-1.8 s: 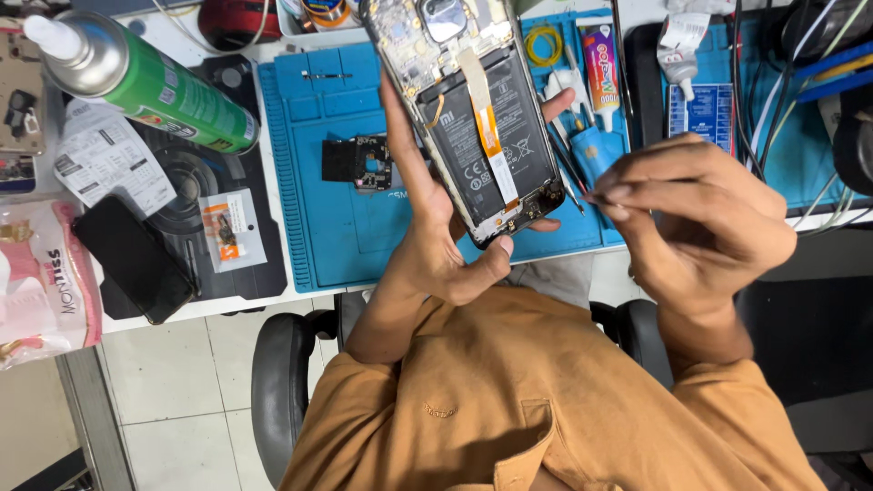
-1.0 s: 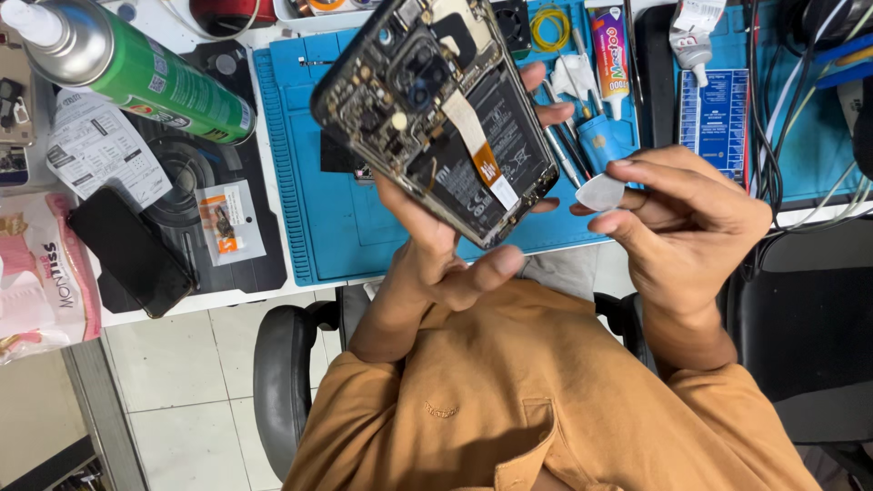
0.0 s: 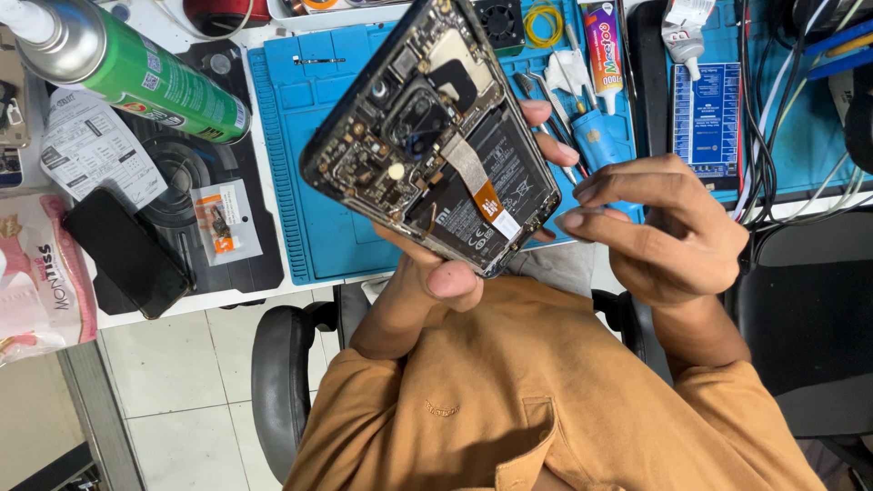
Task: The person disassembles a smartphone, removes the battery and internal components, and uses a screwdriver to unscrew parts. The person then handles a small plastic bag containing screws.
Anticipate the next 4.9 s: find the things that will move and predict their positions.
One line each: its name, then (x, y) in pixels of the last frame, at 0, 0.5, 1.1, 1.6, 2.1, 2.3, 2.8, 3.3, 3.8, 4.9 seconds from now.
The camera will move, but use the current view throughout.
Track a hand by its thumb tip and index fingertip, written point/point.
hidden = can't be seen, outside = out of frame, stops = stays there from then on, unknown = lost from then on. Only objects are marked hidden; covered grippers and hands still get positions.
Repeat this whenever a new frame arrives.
opened smartphone with exposed battery: (445, 147) (452, 138) (475, 113) (473, 99) (477, 101) (481, 102) (489, 105) (479, 105) (467, 122) (460, 144)
thin metal pry pick: (584, 214) (551, 232) (539, 221) (545, 227) (547, 231) (573, 230) (675, 178) (615, 125) (612, 121) (635, 132)
left hand: (442, 295)/(507, 113) (445, 287)/(473, 89) (432, 222)/(447, 62) (423, 190)/(481, 66) (427, 198)/(507, 67) (425, 192)/(517, 62) (395, 166)/(542, 65) (402, 186)/(518, 78) (438, 232)/(459, 69) (489, 294)/(452, 92)
right hand: (558, 217)/(569, 209) (563, 228)/(568, 216) (552, 232)/(540, 207) (556, 225)/(562, 215) (557, 222)/(550, 220) (590, 213)/(587, 216) (681, 189)/(676, 162) (582, 211)/(634, 111) (578, 206)/(634, 109) (565, 204)/(661, 117)

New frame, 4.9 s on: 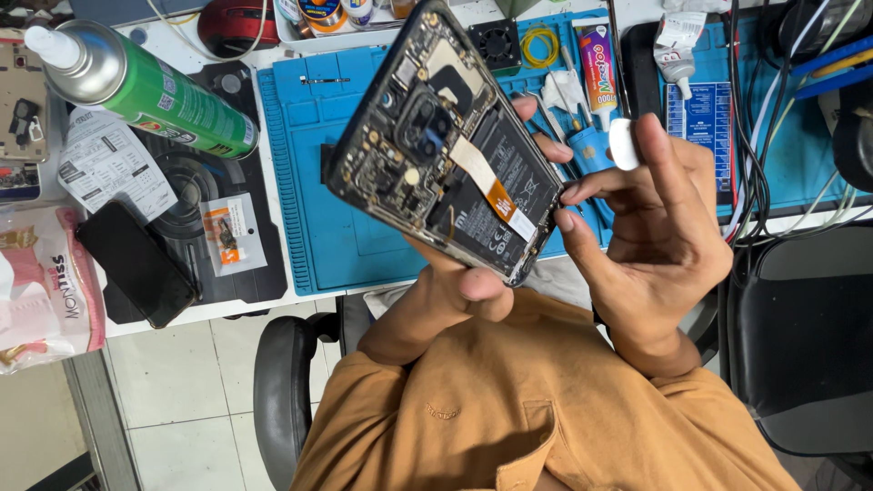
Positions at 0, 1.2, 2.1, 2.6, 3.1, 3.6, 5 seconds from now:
opened smartphone with exposed battery: (458, 153) (453, 151) (475, 125) (478, 128) (480, 134) (491, 136) (485, 140)
thin metal pry pick: (623, 143) (625, 152) (603, 136) (595, 139) (589, 140) (601, 139) (582, 142)
left hand: (486, 293)/(452, 106) (470, 284)/(429, 113) (446, 227)/(478, 82) (451, 235)/(473, 84) (459, 253)/(487, 90) (471, 248)/(502, 91) (475, 254)/(496, 97)
right hand: (559, 211)/(647, 129) (565, 204)/(645, 135) (578, 209)/(615, 119) (576, 212)/(605, 119) (575, 209)/(602, 120) (573, 212)/(612, 126) (578, 215)/(597, 125)

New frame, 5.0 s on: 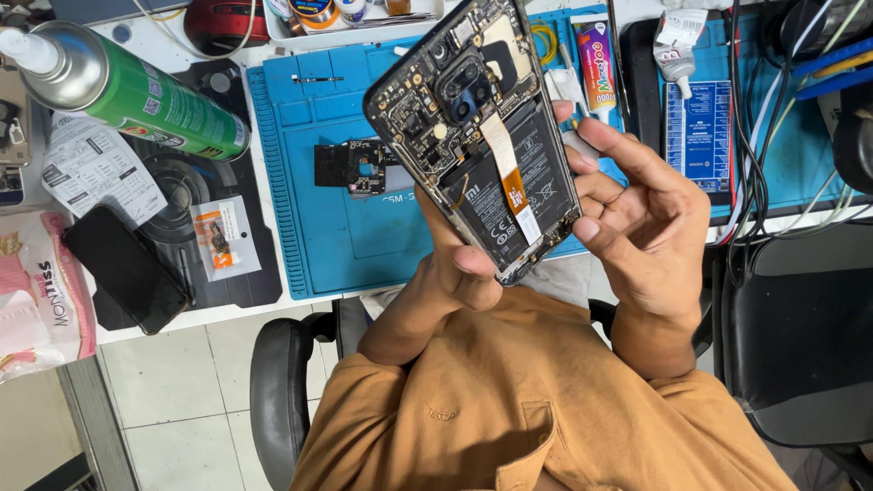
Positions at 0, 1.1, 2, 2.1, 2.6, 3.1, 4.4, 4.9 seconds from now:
opened smartphone with exposed battery: (483, 147) (464, 128) (475, 139) (481, 142) (470, 129) (476, 133) (482, 141) (489, 148)
thin metal pry pick: (582, 145) (630, 217) (580, 243) (578, 243) (577, 239) (622, 226) (585, 210) (582, 205)
left hand: (473, 267)/(494, 101) (424, 227)/(482, 84) (438, 248)/(500, 90) (444, 257)/(499, 91) (416, 223)/(494, 86) (433, 234)/(497, 90) (473, 262)/(466, 96) (499, 276)/(462, 108)
right hand: (578, 220)/(598, 127) (618, 208)/(634, 188) (574, 248)/(585, 244) (577, 250)/(583, 243) (581, 251)/(588, 248) (636, 230)/(647, 224) (575, 212)/(604, 206) (576, 209)/(599, 210)

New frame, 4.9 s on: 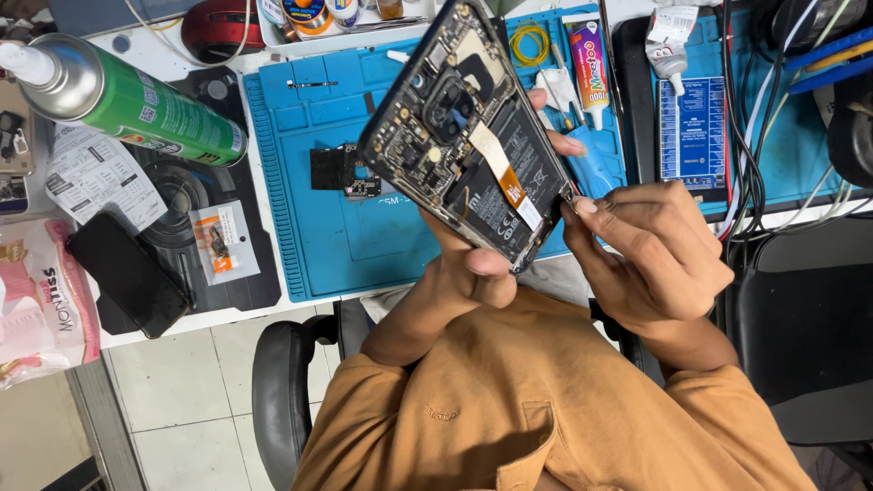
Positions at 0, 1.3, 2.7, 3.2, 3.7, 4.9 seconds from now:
opened smartphone with exposed battery: (476, 147) (485, 141) (473, 122) (483, 121) (484, 104) (488, 106)
thin metal pry pick: (573, 202) (579, 186) (575, 203) (573, 208) (558, 197) (549, 214)
left hand: (489, 275)/(449, 108) (479, 259)/(482, 91) (427, 218)/(485, 77) (439, 217)/(491, 76) (439, 174)/(479, 78) (444, 180)/(488, 74)
right hand: (568, 206)/(590, 206) (584, 184)/(588, 170) (580, 188)/(588, 187) (566, 196)/(570, 186) (567, 184)/(562, 175) (551, 205)/(553, 202)

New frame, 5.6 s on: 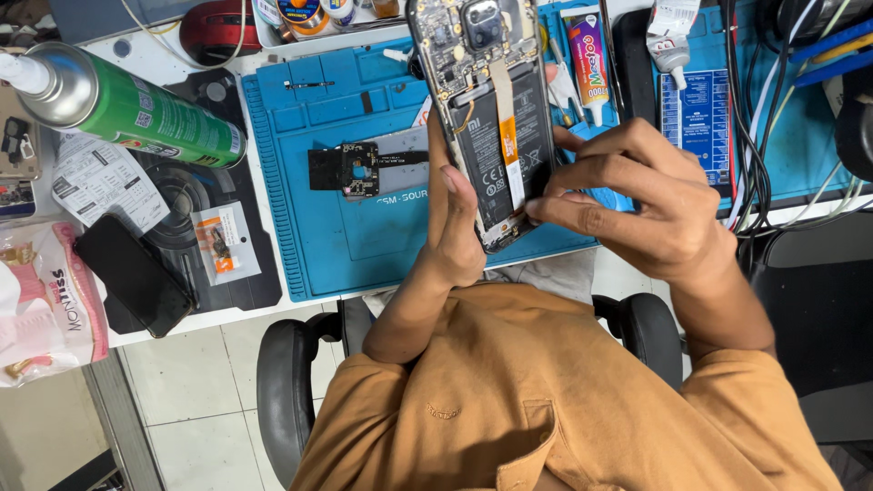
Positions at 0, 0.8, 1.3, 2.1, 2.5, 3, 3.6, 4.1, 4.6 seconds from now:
opened smartphone with exposed battery: (487, 104) (496, 101) (490, 100) (479, 108) (490, 109) (455, 101) (455, 118) (461, 120) (463, 117)
thin metal pry pick: (533, 215) (544, 201) (567, 198) (549, 206) (555, 194) (593, 200) (572, 209) (556, 215) (542, 216)
left hand: (443, 177)/(491, 77) (444, 164)/(505, 79) (438, 172)/(505, 62) (437, 180)/(485, 69) (442, 179)/(507, 69) (416, 185)/(457, 52) (445, 230)/(437, 80) (450, 230)/(462, 69) (447, 217)/(461, 79)
right hand: (540, 205)/(526, 195) (565, 192)/(545, 186) (571, 172)/(568, 182) (555, 198)/(555, 191) (559, 195)/(557, 178) (605, 192)/(626, 186) (567, 196)/(578, 193) (557, 220)/(558, 202) (557, 229)/(537, 209)

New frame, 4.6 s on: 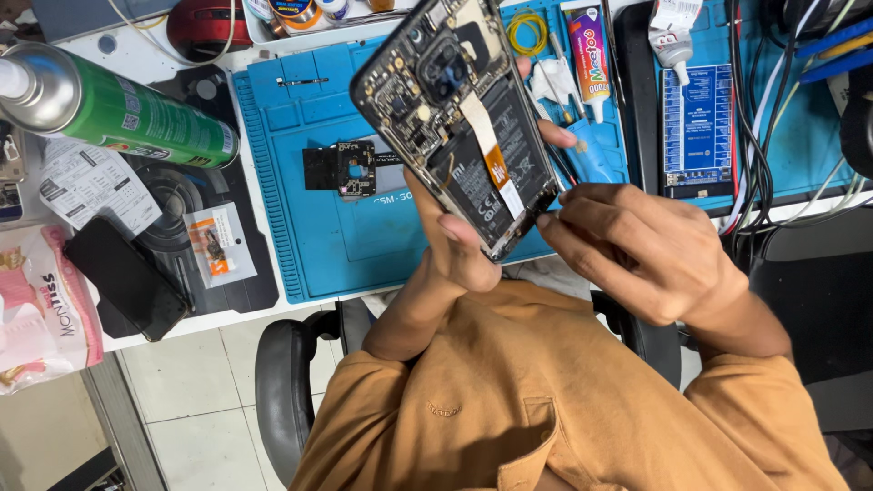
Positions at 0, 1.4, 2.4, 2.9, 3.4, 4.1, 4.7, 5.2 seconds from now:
opened smartphone with exposed battery: (464, 120) (452, 115) (446, 117) (443, 120) (440, 117) (452, 122) (455, 123) (460, 125)
left hand: (447, 227)/(462, 78) (433, 220)/(448, 73) (426, 222)/(435, 75) (422, 222)/(432, 79) (420, 218)/(430, 76) (430, 225)/(443, 78) (433, 222)/(448, 77) (433, 222)/(455, 80)
right hand: (561, 234)/(540, 215) (555, 229)/(563, 234) (560, 230)/(565, 236) (560, 232)/(565, 236) (553, 236)/(561, 233) (553, 250)/(552, 231) stops

